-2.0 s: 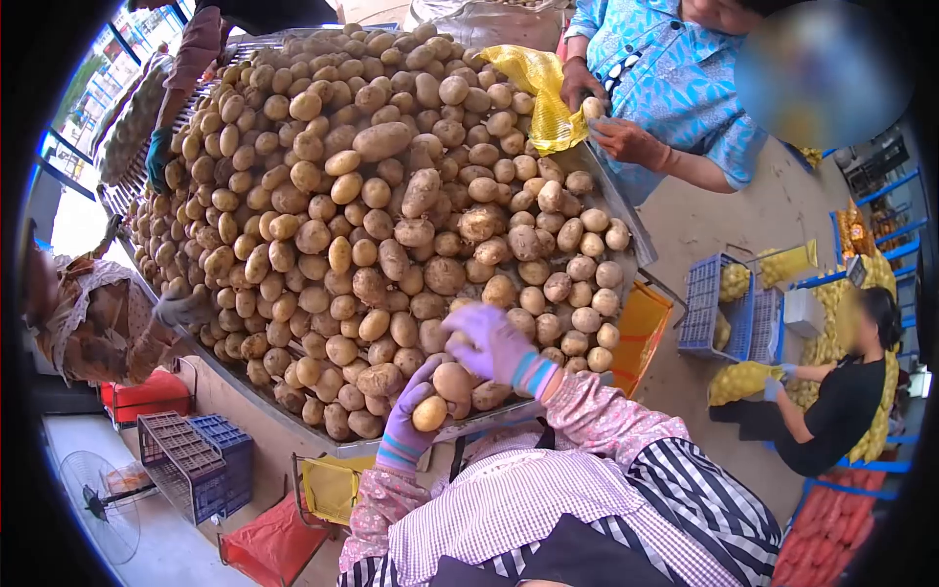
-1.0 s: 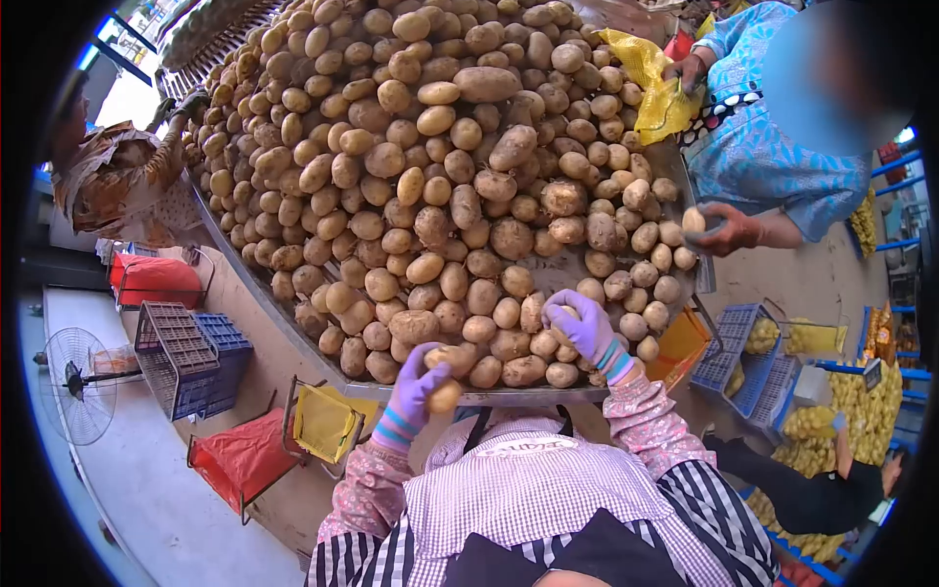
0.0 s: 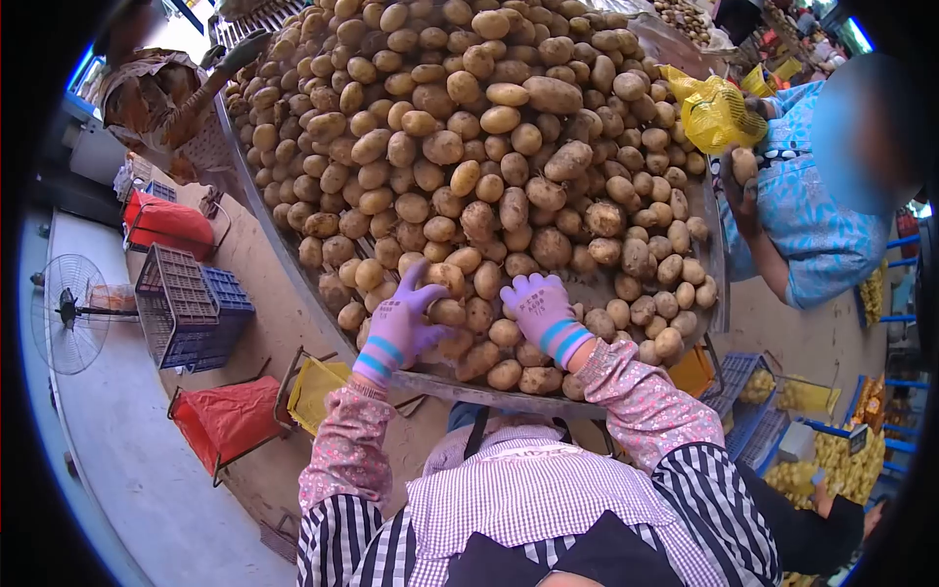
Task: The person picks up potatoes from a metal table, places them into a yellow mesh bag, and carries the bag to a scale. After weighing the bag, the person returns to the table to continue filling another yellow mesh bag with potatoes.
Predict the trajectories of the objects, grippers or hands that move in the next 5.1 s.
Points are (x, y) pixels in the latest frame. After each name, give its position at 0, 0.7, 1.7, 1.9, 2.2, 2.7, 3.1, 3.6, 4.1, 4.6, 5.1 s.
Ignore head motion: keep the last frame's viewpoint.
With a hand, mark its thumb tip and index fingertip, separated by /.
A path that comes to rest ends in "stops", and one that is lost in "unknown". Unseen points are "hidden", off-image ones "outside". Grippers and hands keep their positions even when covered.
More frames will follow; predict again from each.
handful of yellow potatoes: (445, 318) (398, 359) (349, 372) hidden hidden hidden hidden hidden hidden hidden hidden
rough oblong potato: (443, 280) (435, 319) hidden hidden hidden hidden hidden hidden hidden hidden hidden
round brown potato: (550, 247) (550, 247) (550, 247) (550, 247) (550, 247) (540, 258) (543, 298) (565, 266) (565, 266) (565, 266) (573, 292)
left hand: (445, 326)/(443, 288) (364, 334)/(409, 307) (308, 404)/(322, 399) (308, 378)/(318, 369) (356, 363)/(366, 352) (436, 379)/(441, 368) (495, 340)/(494, 311) (520, 368)/(530, 324) (515, 387)/(533, 326) (612, 353)/(634, 306) (639, 345)/(660, 307)
right hand: (518, 307)/(514, 300) (525, 321)/(523, 290) (353, 383)/(356, 365) (510, 343)/(524, 310) (553, 324)/(571, 307) (542, 284)/(543, 244) (542, 323)/(555, 280) (600, 357)/(625, 326) (678, 378)/(697, 362) (661, 252)/(683, 222) (658, 349)/(674, 311)

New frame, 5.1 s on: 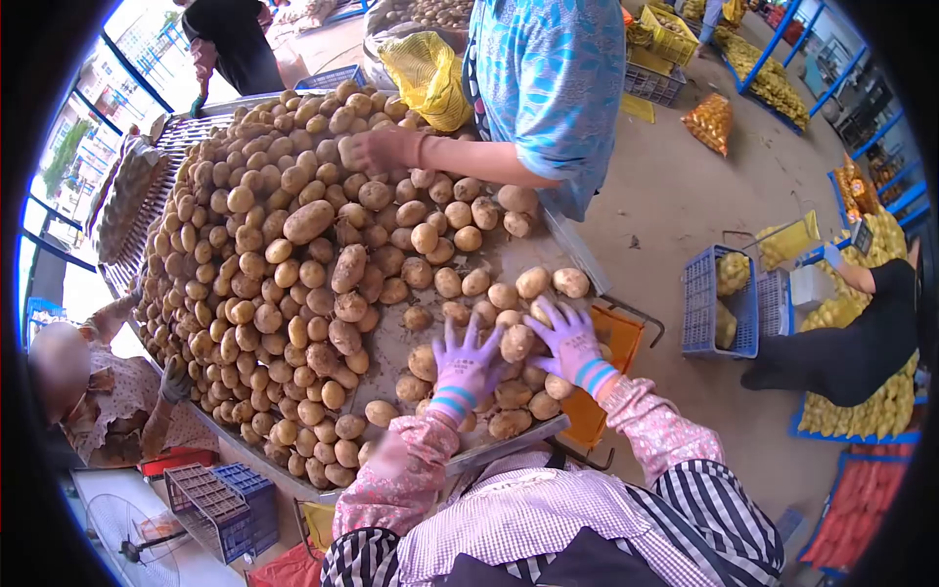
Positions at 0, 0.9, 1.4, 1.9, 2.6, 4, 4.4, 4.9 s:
very large oblong potato: (308, 222) (308, 222) (308, 222) (308, 222) (395, 259) (438, 395) (423, 412) (406, 435)
left hand: (507, 371)/(503, 326) (492, 355)/(489, 308) (424, 309)/(400, 276) (407, 308)/(408, 282) (390, 283)/(371, 239) (424, 412)/(424, 374) (403, 420)/(412, 387) (402, 463)/(396, 406)
right hand: (535, 358)/(524, 317) (573, 365)/(577, 341) (545, 367)/(551, 340) (541, 367)/(546, 343) (542, 368)/(545, 345) (450, 401)/(448, 385) (445, 398)/(448, 406) (433, 429)/(437, 446)

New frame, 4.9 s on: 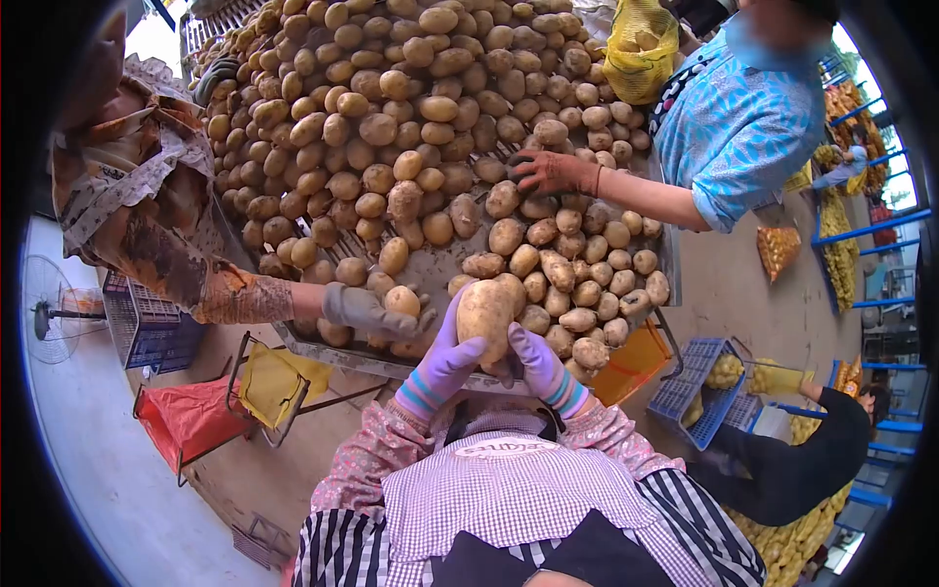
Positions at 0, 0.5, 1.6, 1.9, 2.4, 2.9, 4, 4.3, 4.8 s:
very large oblong potato: (486, 320) (403, 397) hidden hidden hidden hidden hidden hidden hidden
left hand: (481, 345)/(481, 287) (395, 381)/(425, 349) (442, 326)/(426, 272) (453, 343)/(457, 310) (435, 261)/(437, 225) (496, 282)/(502, 254) (395, 299)/(390, 286) (381, 270)/(372, 255) (395, 287)/(399, 273)
right hand: (512, 329)/(491, 350) (522, 353)/(526, 340) stops

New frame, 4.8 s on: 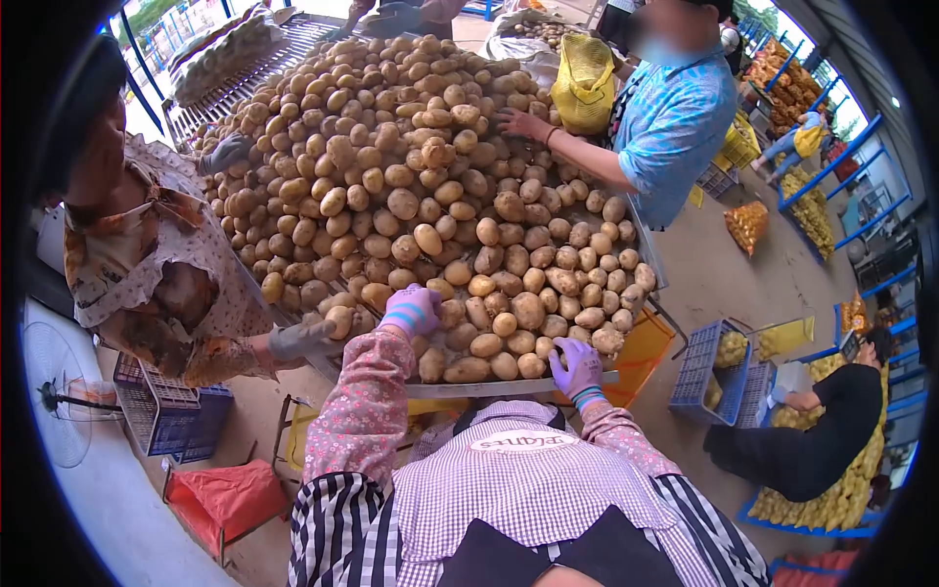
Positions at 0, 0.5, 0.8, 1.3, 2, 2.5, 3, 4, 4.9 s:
left hand: (436, 319)/(435, 309) (421, 326)/(422, 305) (433, 328)/(426, 305) (439, 272)/(439, 264) (501, 295)/(496, 272) (503, 364)/(514, 342) (356, 328)/(381, 312) (333, 351)/(329, 333) unknown

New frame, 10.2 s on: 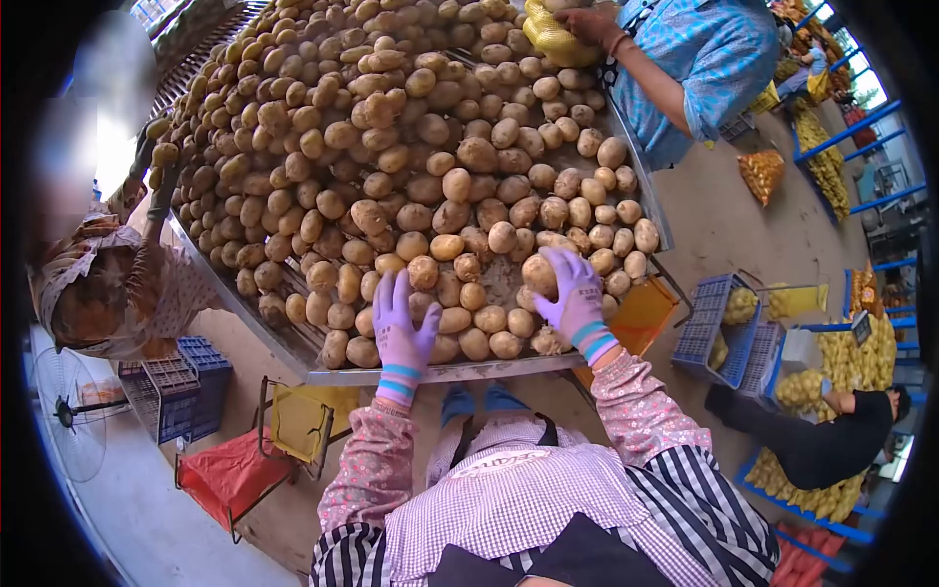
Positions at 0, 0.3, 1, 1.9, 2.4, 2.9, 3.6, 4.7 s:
large round potato: (541, 276) (584, 280) hidden hidden hidden hidden hidden hidden
pale scuffed potato: hidden hidden hidden hidden (631, 253) (659, 242) (658, 264) (648, 270)
left hand: (442, 311)/(413, 273) (483, 322)/(469, 276) (377, 361)/(333, 322) (493, 335)/(460, 281) (518, 335)/(484, 282) (519, 356)/(498, 290) (598, 317)/(597, 267) (525, 232)/(510, 194)
right hand: (528, 303)/(540, 251) (569, 300)/(584, 257) (381, 338)/(365, 316) (508, 327)/(514, 294) (641, 242)/(646, 224) (679, 243)/(653, 226) (663, 240)/(650, 240) (639, 276)/(642, 252)

